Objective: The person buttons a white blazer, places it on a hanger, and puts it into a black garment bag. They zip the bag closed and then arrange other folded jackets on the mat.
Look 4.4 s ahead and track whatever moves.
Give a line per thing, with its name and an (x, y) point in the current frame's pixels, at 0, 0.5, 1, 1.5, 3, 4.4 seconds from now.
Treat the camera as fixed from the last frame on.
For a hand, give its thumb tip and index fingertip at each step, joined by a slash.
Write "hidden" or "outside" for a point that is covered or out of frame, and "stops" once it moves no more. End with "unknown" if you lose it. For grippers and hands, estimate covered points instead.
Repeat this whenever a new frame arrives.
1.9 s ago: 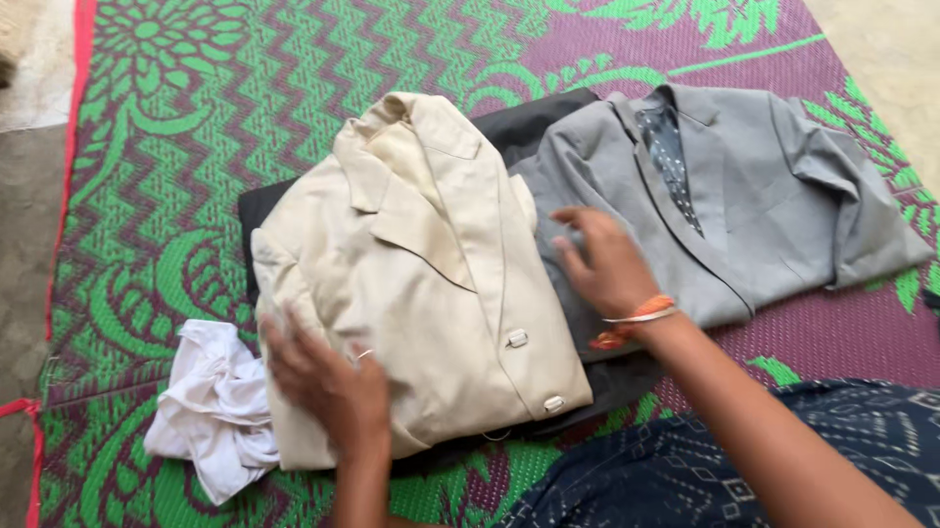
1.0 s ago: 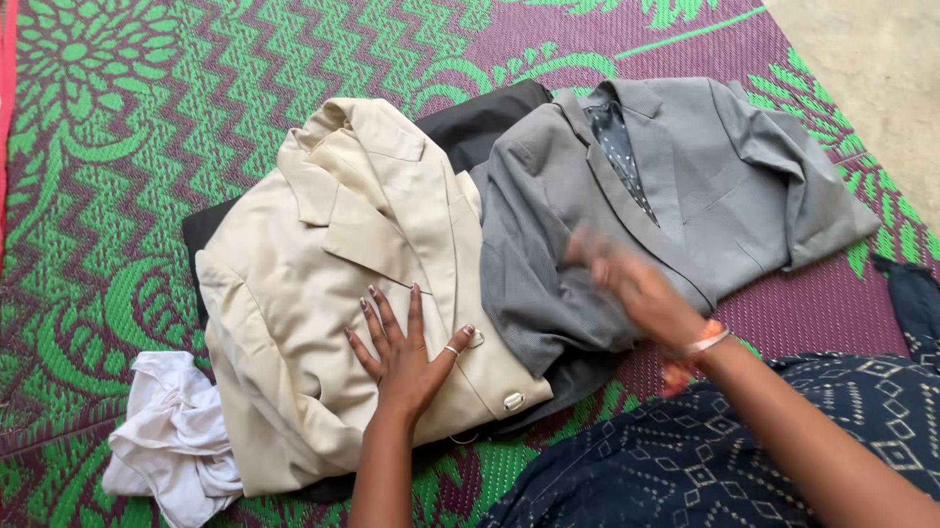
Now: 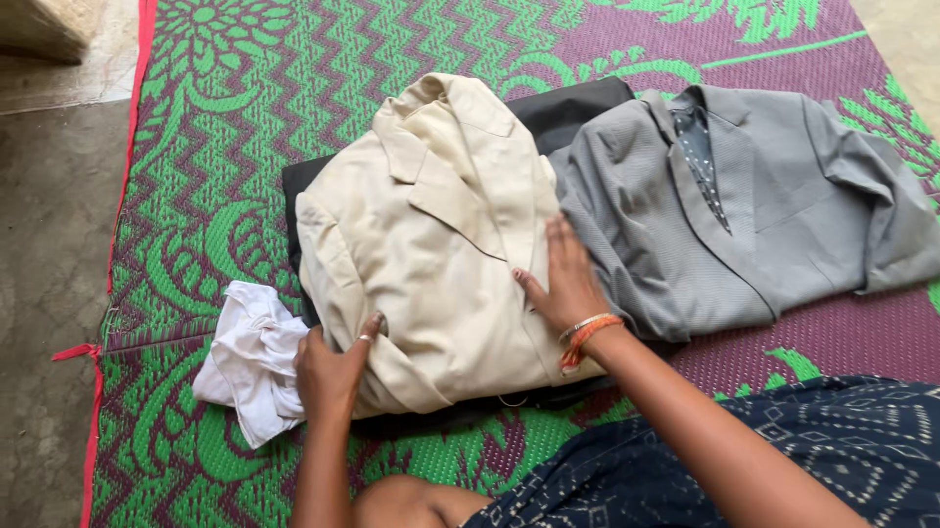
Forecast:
cream blazer: (433, 257) (432, 262) (428, 271) (417, 259) (364, 126) (364, 126)
grey blazer: (727, 213) (727, 213) (727, 213) (727, 213) (727, 213) (619, 200)
left hand: (378, 323)/(319, 329) (388, 303)/(342, 316) (384, 313)/(305, 337) (374, 308)/(317, 327) (495, 181)/(472, 179) (467, 149)/(437, 162)
right hand: (511, 272)/(553, 213) (496, 282)/(522, 250) (481, 279)/(548, 226) (472, 278)/(499, 216) (521, 138)/(518, 117) (560, 122)/(584, 54)

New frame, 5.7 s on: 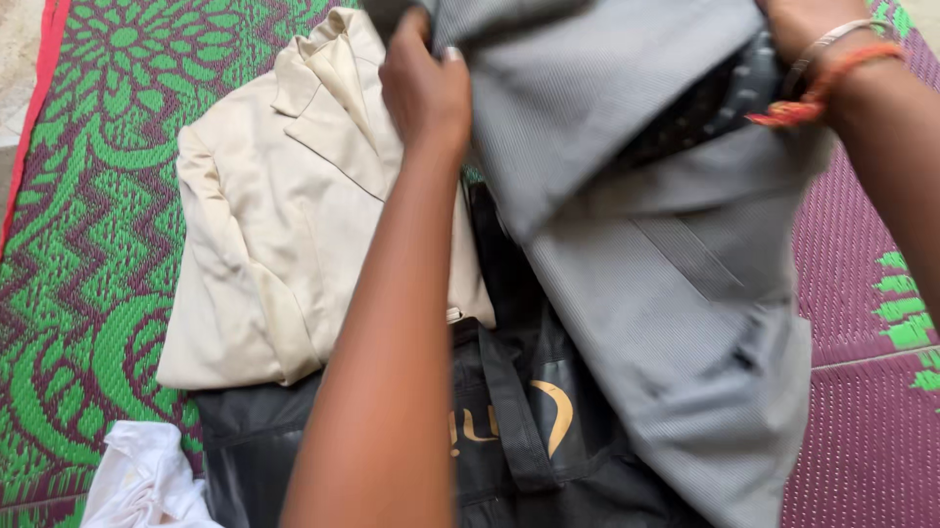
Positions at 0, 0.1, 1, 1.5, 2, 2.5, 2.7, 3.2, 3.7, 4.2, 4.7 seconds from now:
grey blazer: (654, 198) (640, 195) (630, 209) (658, 263) (662, 273) stops
black garment bag: (507, 418) (507, 418) (507, 418) (507, 418) (501, 495) (488, 479) (531, 486) (550, 508) (542, 512) stops
left hand: (453, 46)/(419, 11) (476, 30)/(378, 11) (545, 124)/(500, 127) (571, 366)/(511, 336) outside outside outside outside (492, 527)/(445, 465) (474, 517)/(448, 455) (474, 515)/(451, 452)
right hand: (728, 13)/outside (704, 27)/outside (820, 185)/(808, 218) (736, 354)/(781, 332) (739, 460)/(817, 432) (734, 425)/(781, 378) (847, 481)/(854, 426) (907, 481)/(910, 442) (632, 463)/(659, 366) (517, 389)/(546, 349) (453, 330)/(513, 280)

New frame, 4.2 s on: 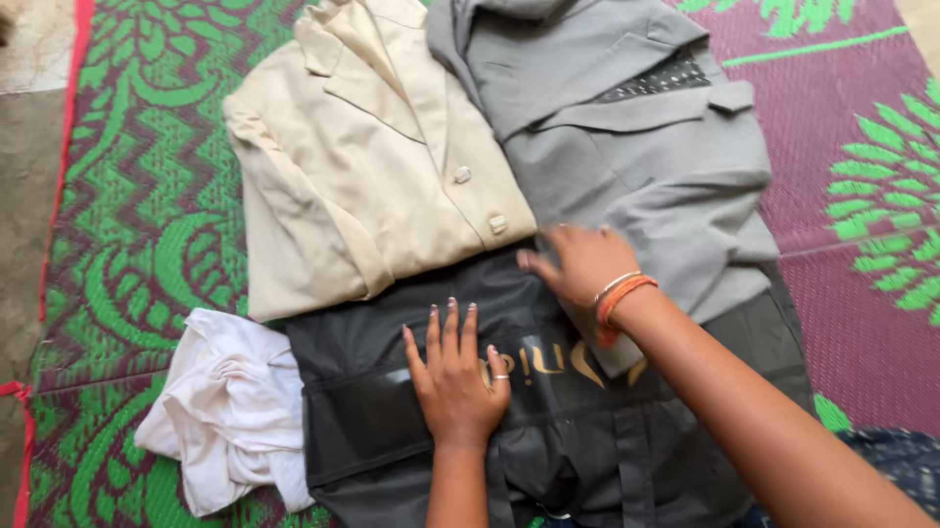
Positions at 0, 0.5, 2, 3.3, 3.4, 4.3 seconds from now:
left hand: (492, 349)/(472, 305) (493, 348)/(474, 302) (496, 344)/(474, 301) (524, 401)/(461, 336) (522, 402)/(462, 338) unknown
right hand: (525, 263)/(548, 236) (472, 219)/(521, 179) (563, 319)/(582, 249) (617, 373)/(641, 293) stops

